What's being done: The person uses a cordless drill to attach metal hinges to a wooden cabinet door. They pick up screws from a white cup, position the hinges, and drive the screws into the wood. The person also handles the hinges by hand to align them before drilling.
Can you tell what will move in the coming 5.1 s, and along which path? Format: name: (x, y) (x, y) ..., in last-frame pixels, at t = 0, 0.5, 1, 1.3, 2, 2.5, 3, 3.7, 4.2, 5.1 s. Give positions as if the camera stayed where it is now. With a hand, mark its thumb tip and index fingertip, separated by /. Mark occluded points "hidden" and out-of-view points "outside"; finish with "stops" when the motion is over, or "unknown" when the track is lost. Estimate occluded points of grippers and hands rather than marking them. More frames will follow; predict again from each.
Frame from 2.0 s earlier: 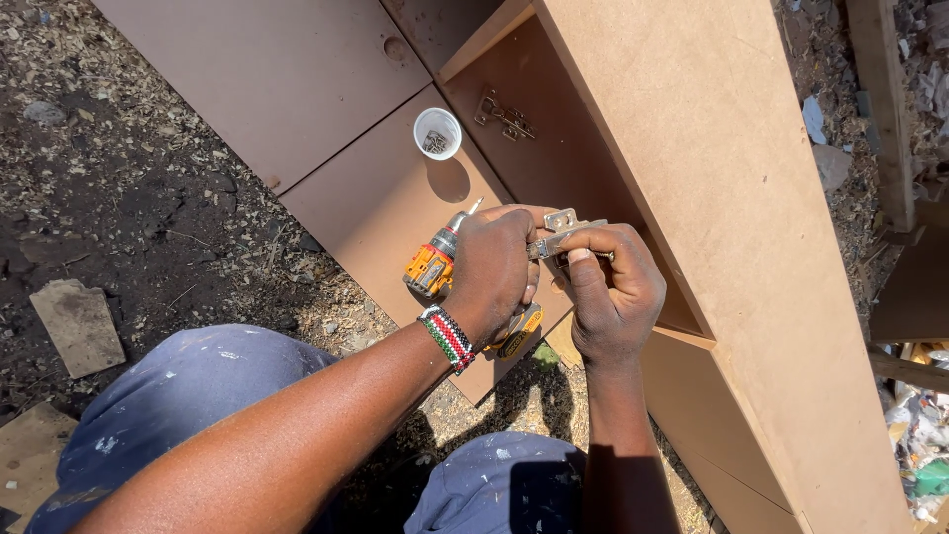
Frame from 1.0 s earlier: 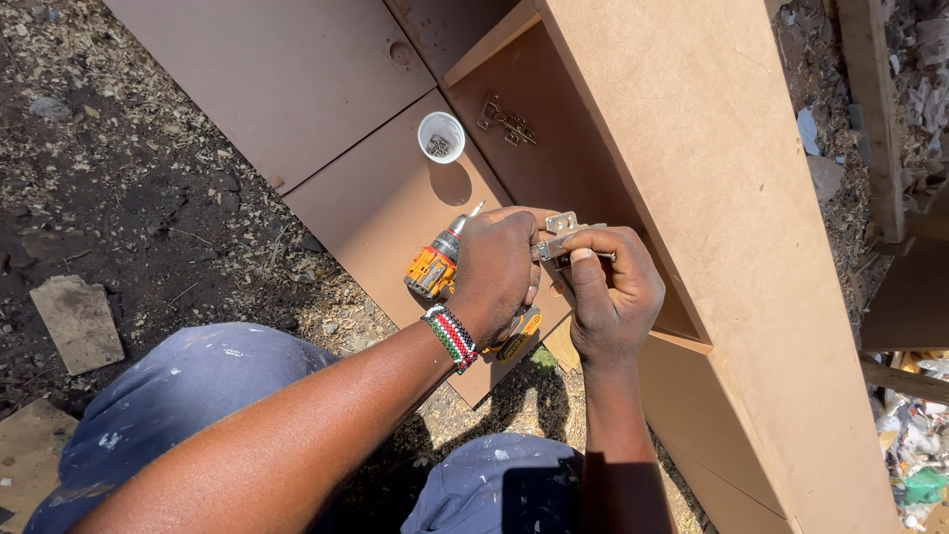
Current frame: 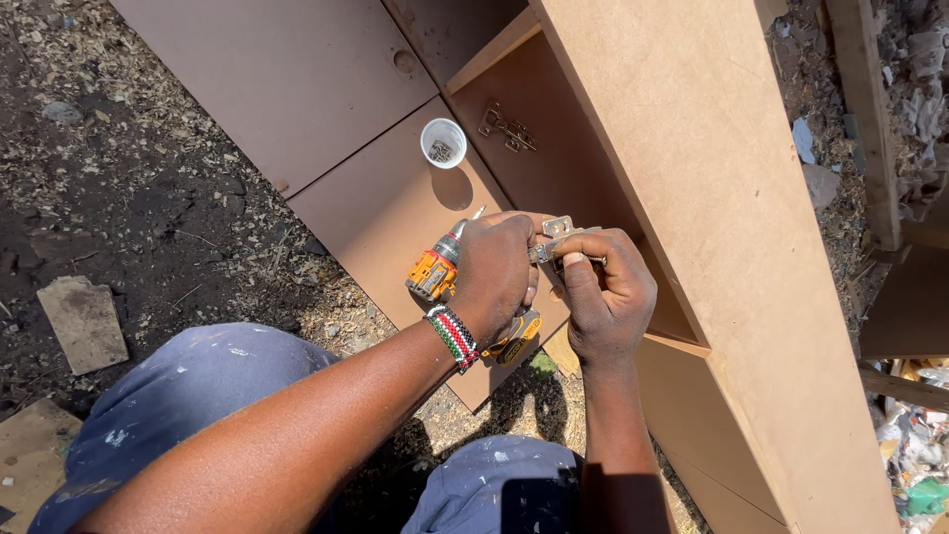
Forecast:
silver cabinet hinge: (547, 249) (544, 247) (549, 248) (548, 247) (555, 235) (538, 231) (474, 240) (549, 190) (549, 190) hidden
yellow cordless drill: (466, 297) (466, 297) (466, 297) (466, 297) (466, 297) (466, 297) (466, 297) (466, 297) (470, 291) outside
long metal nail: (584, 257) (586, 257) (595, 259) (592, 261) (590, 282) (616, 281) hidden hidden hidden hidden
left hand: (537, 231)/(552, 240) (532, 233)/(541, 245) (539, 228)/(555, 237) (532, 230)/(558, 221) (528, 230)/(559, 220) (516, 222)/(538, 217) (485, 204)/(481, 231) (480, 231)/(478, 230) (442, 266)/(449, 260) (709, 387)/(692, 410)
right hand: (570, 247)/(560, 249) (573, 248)/(565, 247) (584, 248)/(573, 246) (583, 249)/(570, 247) (579, 289)/(561, 298) (596, 286)/(574, 287) (490, 263)/(487, 243) (497, 239)/(506, 206) (456, 307)/(476, 279) outside/(725, 533)

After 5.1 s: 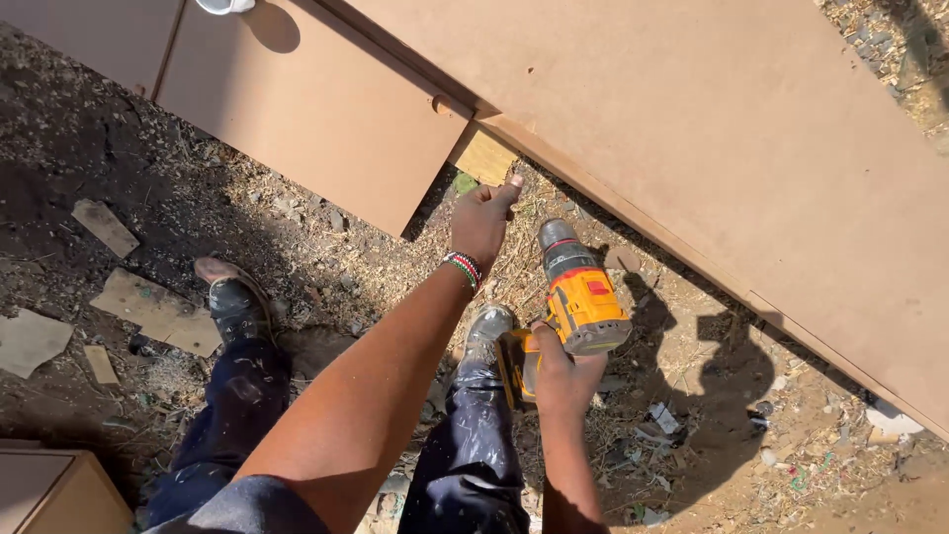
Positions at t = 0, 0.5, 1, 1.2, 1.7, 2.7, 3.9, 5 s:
yellow cordless drill: (564, 314) (628, 329) (570, 333) (563, 312) (556, 253) (552, 264) (572, 202) (543, 199)
wooden cabinet door with hinges: (611, 217) (565, 230) (518, 244) (519, 240) (511, 244) (481, 265) stops
left hand: (515, 185)/(511, 211) (521, 206)/(505, 226) (466, 276)/(463, 281) (469, 279)/(464, 287) (458, 282)/(458, 282) (473, 256)/(481, 270) (532, 171)/(536, 156) (501, 182)/(491, 152)
right hand: (533, 336)/(553, 312) (596, 341)/(601, 344) (550, 331)/(547, 345) (548, 316)/(549, 330) (539, 261)/(547, 260) (537, 261)/(543, 269) (562, 199)/(569, 213) (534, 196)/(541, 208)

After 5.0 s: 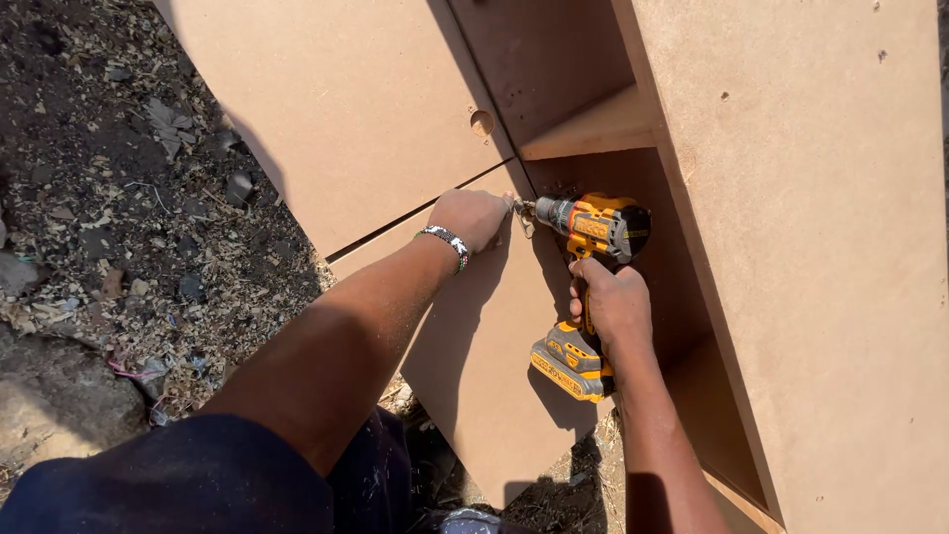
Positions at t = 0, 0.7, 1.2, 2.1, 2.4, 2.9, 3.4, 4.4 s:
yellow cordless drill: (590, 276) (588, 276) (584, 275) (597, 250) (600, 249) (598, 264) (588, 273) (546, 184)
left hand: (499, 238)/(503, 198) (494, 225)/(501, 217) (501, 235)/(504, 214) (507, 221)/(515, 203) (511, 219)/(517, 203) (507, 216)/(516, 209) (499, 201)/(510, 192) (334, 96)/(336, 81)
right hand: (571, 268)/(569, 290) (570, 276)/(566, 292) (566, 270)/(562, 288) (561, 257)/(577, 278) (570, 253)/(581, 275) (566, 256)/(581, 287) (544, 264)/(566, 292) (469, 173)/(524, 242)

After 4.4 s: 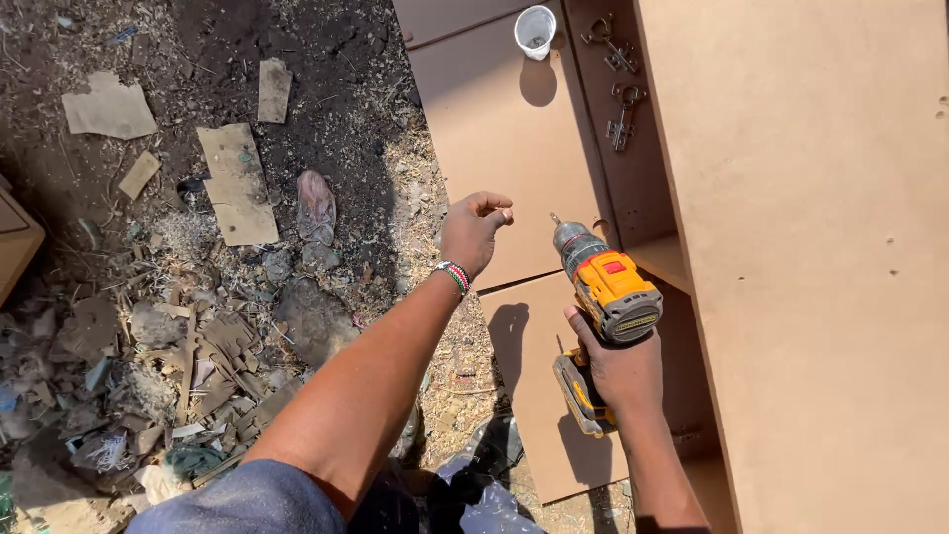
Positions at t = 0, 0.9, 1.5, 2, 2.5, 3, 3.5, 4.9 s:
yellow cordless drill: (602, 320) (570, 145) (591, 265) (637, 452) (615, 409) (640, 381) (682, 389) (685, 369)
white plastic cup of screws: (535, 31) (534, 59) (537, 176) (574, 312) (580, 298) (582, 234) stops
left hand: (509, 212)/(512, 203) (527, 58)/(508, 66) (528, 191)/(524, 205) (565, 330)/(562, 343) (568, 316)/(565, 331) (571, 257)/(569, 268) (593, 278)/(580, 300) (624, 310)/(633, 300)
right hand: (565, 305)/(584, 345) (538, 125)/(545, 153) (561, 242)/(561, 270) (613, 426)/(610, 445) (592, 401)/(589, 422) (620, 373)/(615, 394) (663, 373)/(666, 380) (659, 361)/(665, 374)

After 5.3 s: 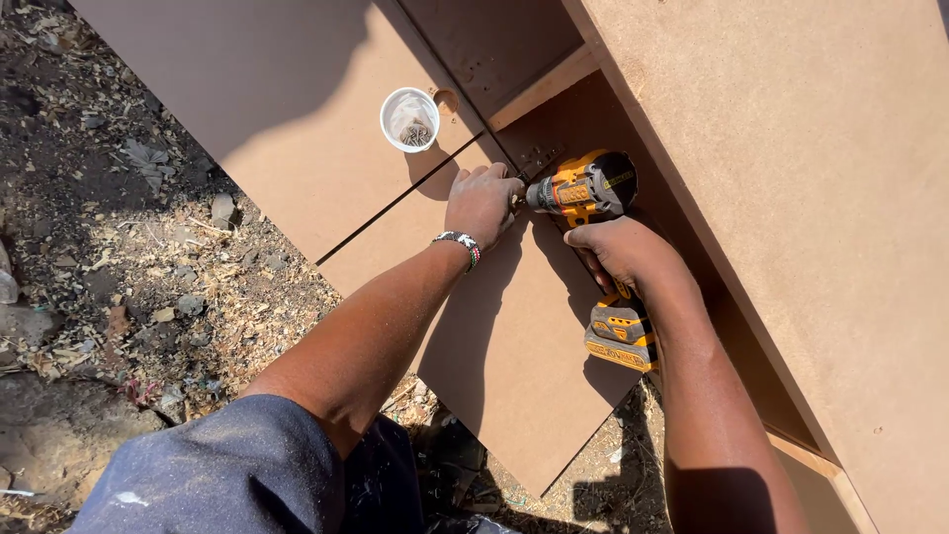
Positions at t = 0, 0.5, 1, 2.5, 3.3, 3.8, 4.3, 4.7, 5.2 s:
yellow cordless drill: (602, 240) (600, 244) (600, 255) (616, 235) (614, 232) (609, 237) (588, 251) (620, 235) (622, 243)
left hand: (510, 212)/(520, 201) (508, 208)/(519, 202) (513, 195)/(515, 197) (506, 199)/(505, 190) (515, 211)/(513, 176) (536, 190)/(519, 190) (560, 179)/(540, 172) (538, 172)/(537, 183) (535, 171)/(533, 184)
right hand: (573, 248)/(586, 259) (562, 247)/(582, 272) (553, 246)/(585, 287) (583, 230)/(590, 243) (583, 234)/(594, 249) (570, 229)/(583, 252) (559, 212)/(557, 237) (577, 237)/(590, 254) (585, 244)/(587, 250)

